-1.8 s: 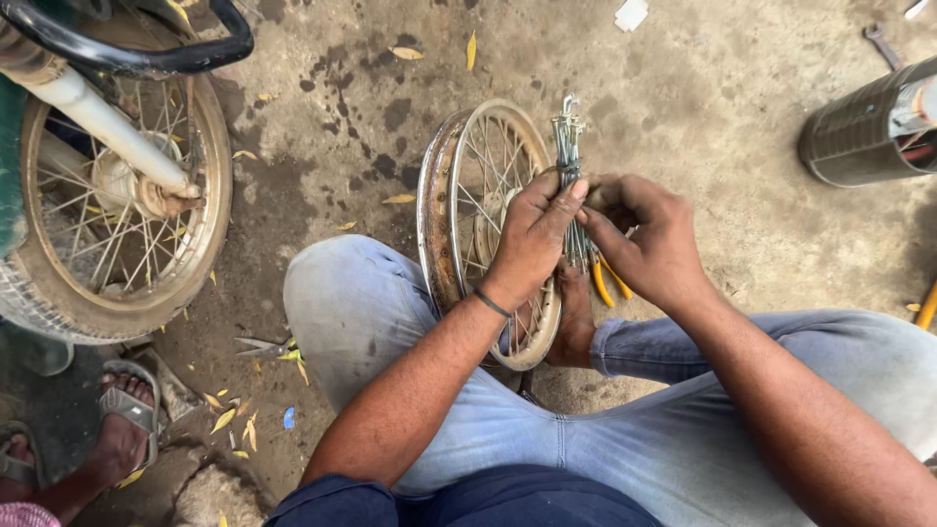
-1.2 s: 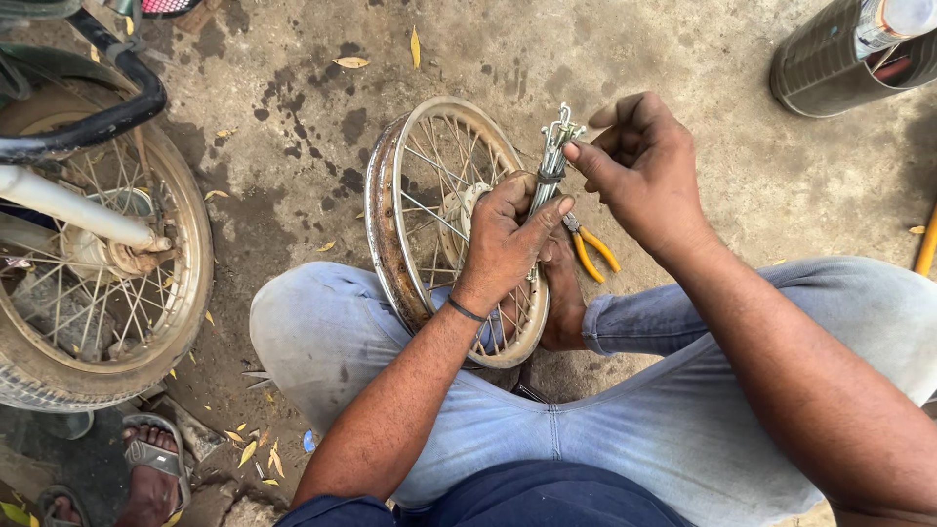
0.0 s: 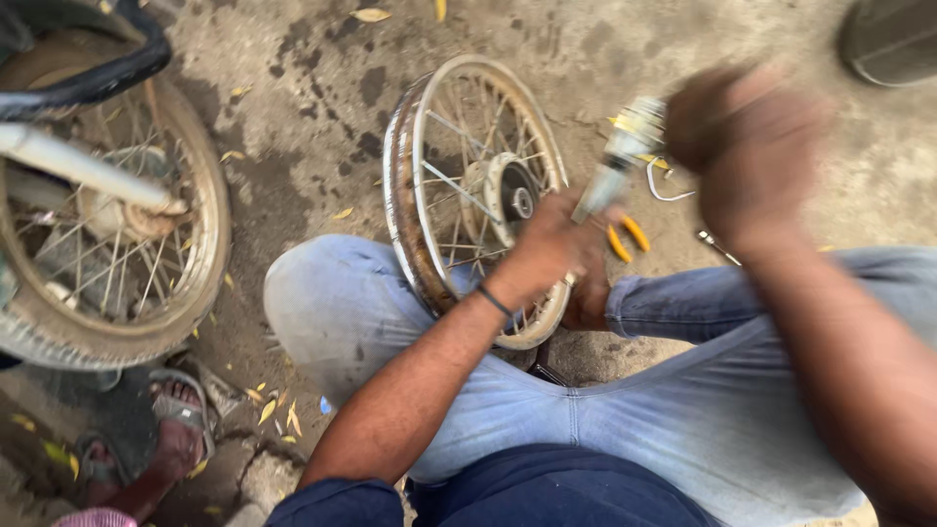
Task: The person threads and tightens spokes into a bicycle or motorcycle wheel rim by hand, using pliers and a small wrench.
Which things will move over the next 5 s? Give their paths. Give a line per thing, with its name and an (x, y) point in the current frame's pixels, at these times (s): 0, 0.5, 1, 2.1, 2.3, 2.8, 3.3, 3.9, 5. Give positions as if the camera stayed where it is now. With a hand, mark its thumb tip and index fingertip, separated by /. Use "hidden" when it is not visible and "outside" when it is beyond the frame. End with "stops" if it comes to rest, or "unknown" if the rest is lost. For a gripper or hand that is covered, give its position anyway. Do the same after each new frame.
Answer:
rusty spoked wheel rim with hub: (479, 199) (479, 199) (479, 199) (479, 199) (479, 199) (497, 211) (476, 209) (488, 198) (608, 187)
tied bundle of spokes: (618, 158) (601, 217) hidden hidden (688, 135) stops
single steel spoke: hidden hidden (684, 154) (606, 179) (605, 181) (534, 281) hidden hidden (534, 136)
left hand: (621, 211)/(626, 202) (606, 248)/(596, 240) (626, 156)/(644, 147) (564, 136)/(573, 139) (398, 100)/(393, 100) (471, 105)/(456, 109) (382, 143)/(392, 157) (426, 129)/(439, 138) (466, 127)/(493, 120)
right hand: (706, 122)/(701, 98) (730, 146)/(720, 132) (768, 158)/(729, 167) (631, 216)/(632, 207) (601, 211)/(598, 214) (524, 290)/(536, 281) (487, 246)/(491, 245) (524, 269)/(542, 280) (548, 156)/(548, 131)

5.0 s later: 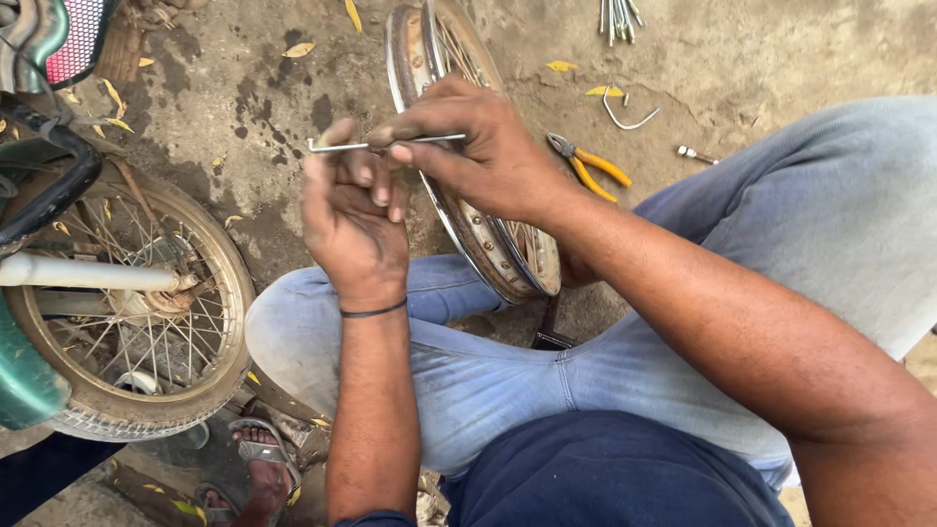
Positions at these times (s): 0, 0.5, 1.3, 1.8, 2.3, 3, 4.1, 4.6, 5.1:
rusty spoked wheel rim with hub: (476, 161) (502, 149) (485, 158) (486, 162) (503, 163) (504, 160) (481, 217) (479, 230) (492, 217)
single steel spoke: (387, 142) (392, 184) (469, 169) (517, 159) (517, 162) (538, 126) hidden hidden hidden
left hand: (321, 160)/(349, 140) (394, 178)/(406, 178) (423, 198)/(432, 190) (412, 171)/(420, 171) (400, 154)/(429, 146) (444, 154)/(446, 144) (384, 189)/(386, 164) (423, 136)/(391, 90) (419, 120)/(453, 124)
right hand: (402, 157)/(389, 134) outside (521, 22)/(530, 35) (567, 153)/(562, 147) (560, 148)/(566, 133) (566, 75)/(572, 95) (466, 156)/(472, 147) (467, 94)/(454, 129) (477, 160)/(476, 158)

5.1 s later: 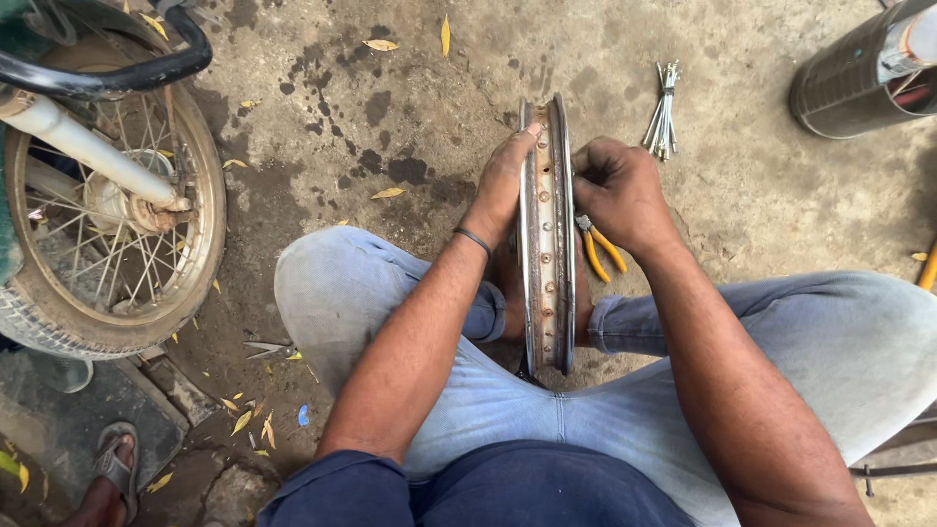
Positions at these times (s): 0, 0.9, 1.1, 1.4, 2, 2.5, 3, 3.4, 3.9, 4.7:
rusty spoked wheel rim with hub: (546, 234) (553, 195) (551, 193) (551, 195) (551, 192) (552, 195) (559, 201) (559, 213) (562, 220) (561, 227)
small metal spoke nipple: hidden (641, 122) (634, 128) (592, 168) hidden hidden hidden hidden hidden hidden
left hand: (529, 128)/(550, 146) (577, 127)/(589, 145) (581, 137)/(593, 132) (582, 133)/(595, 141) (580, 132)/(593, 142) (570, 122)/(584, 133) (563, 112)/(581, 121) (549, 119)/(571, 124) (560, 118)/(579, 139) (554, 124)/(575, 141)
right hand: (568, 181)/(571, 179) (648, 136)/(639, 112) (645, 127)/(638, 122) (604, 170)/(605, 160) (579, 187)/(570, 173) (573, 181)/(584, 167) (571, 173)/(584, 155) (585, 193)/(572, 178) (574, 198)/(563, 172) (568, 200)/(558, 186)

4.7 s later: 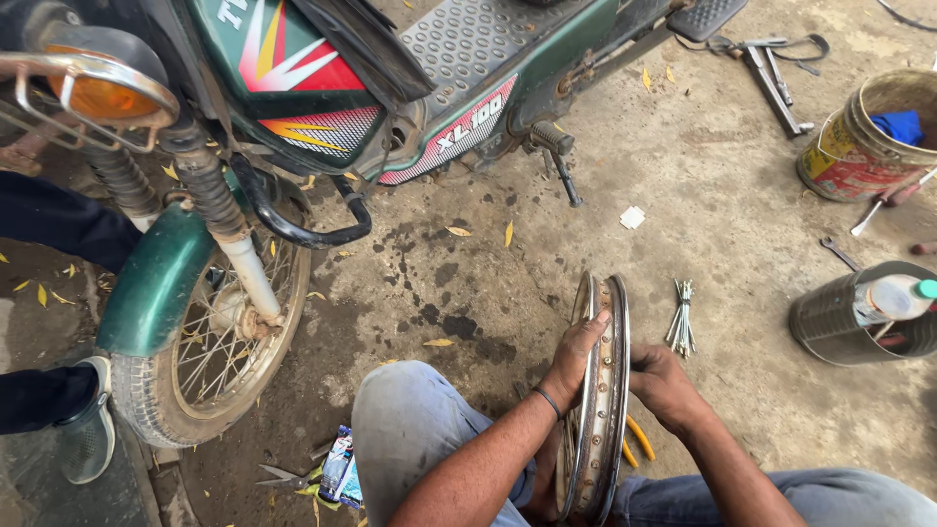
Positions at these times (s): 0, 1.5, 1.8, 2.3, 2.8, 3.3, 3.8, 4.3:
rusty spoked wheel rim with hub: (596, 398) (584, 377) (585, 378) (585, 386) (589, 374) (565, 373) (551, 351) (562, 377)
tied bundle of spokes: (681, 316) (681, 316) (681, 316) (681, 316) (681, 316) (681, 316) (695, 304) (710, 245)
left hand: (600, 314)/(614, 330) (593, 308)/(606, 324) (592, 307)/(605, 324) (591, 308)/(605, 323) (587, 301)/(605, 306) (574, 303)/(558, 283) (571, 279)/(555, 250) (582, 304)/(571, 269)
right hand: (603, 376)/(596, 362) (601, 361)/(598, 347) (598, 360)/(595, 347) (595, 365)/(588, 351) (598, 364)/(592, 347) (759, 267)/(764, 272) (682, 328)/(704, 324) (698, 249)/(721, 251)

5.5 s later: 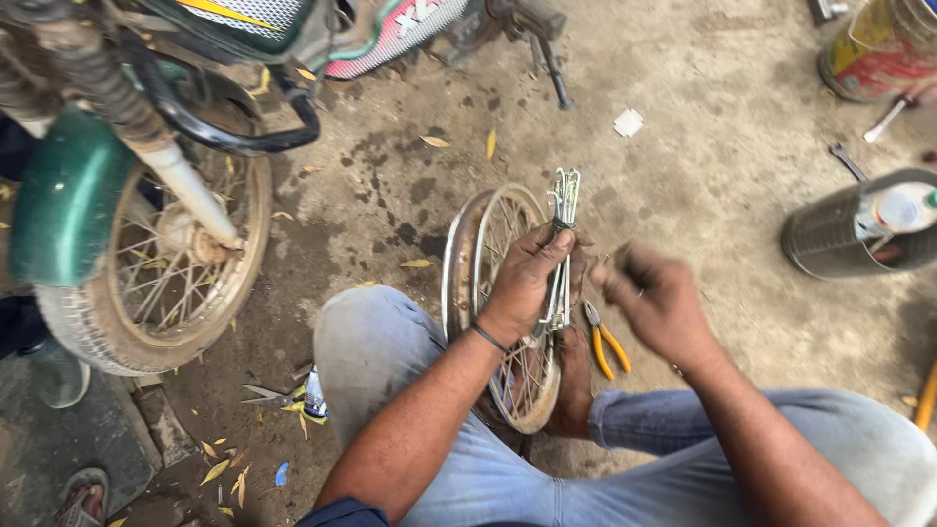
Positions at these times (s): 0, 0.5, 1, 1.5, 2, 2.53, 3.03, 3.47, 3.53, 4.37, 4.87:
rusty spoked wheel rim with hub: (505, 305) (505, 305) (505, 305) (505, 305) (505, 305) (505, 305) (505, 305) (521, 288) (525, 290) (597, 221) (528, 230)
tied bundle of spokes: (562, 246) (609, 296) (626, 279) (769, 272) stops
single steel spoke: hidden (672, 239) (651, 243) (628, 247) (566, 281) (590, 266) (593, 258) hidden hidden hidden hidden
left hand: (563, 240)/(580, 247) (621, 309)/(623, 308) (645, 301)/(615, 247) (569, 237)/(581, 239) (552, 219)/(553, 234) (572, 237)/(588, 240) (496, 197)/(516, 200) (492, 222)/(475, 234) (505, 236)/(489, 243) (573, 146)/(550, 136) (514, 179)/(477, 168)
right hand: (597, 273)/(615, 283) (707, 211)/(694, 220) (914, 234)/(908, 230) (688, 254)/(674, 245) (574, 303)/(572, 271) (589, 317)/(600, 316) (605, 292)/(619, 300) (678, 265)/(671, 279) (691, 263)/(682, 277) (815, 299)/(798, 302) unknown

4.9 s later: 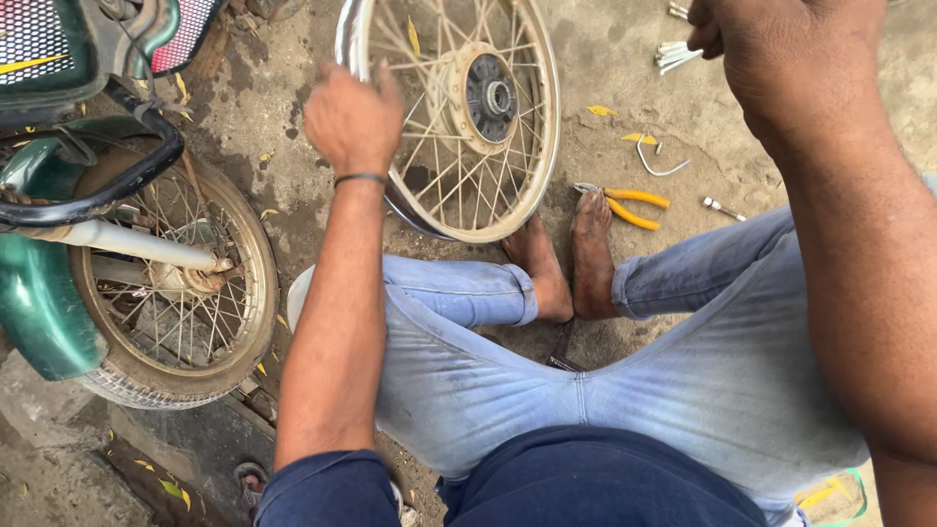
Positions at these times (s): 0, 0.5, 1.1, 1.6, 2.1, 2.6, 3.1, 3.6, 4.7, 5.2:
rusty spoked wheel rim with hub: (451, 105) (458, 102) (491, 77) (489, 49) (502, 65) (510, 101) (499, 109) (475, 144) (452, 143) (446, 139)
single steel spoke: hidden hidden (620, 42) (621, 5) outside outside outside outside (505, 74) (498, 87)
left hand: (384, 65)/(346, 79) (386, 91)/(337, 92) (414, 123)/(364, 73) (422, 93)/(373, 67) (430, 115)/(382, 78) (466, 67)/(470, 80) (449, 94)/(456, 125) (386, 80)/(405, 100) (371, 107)/(373, 90) (366, 101)/(373, 93)

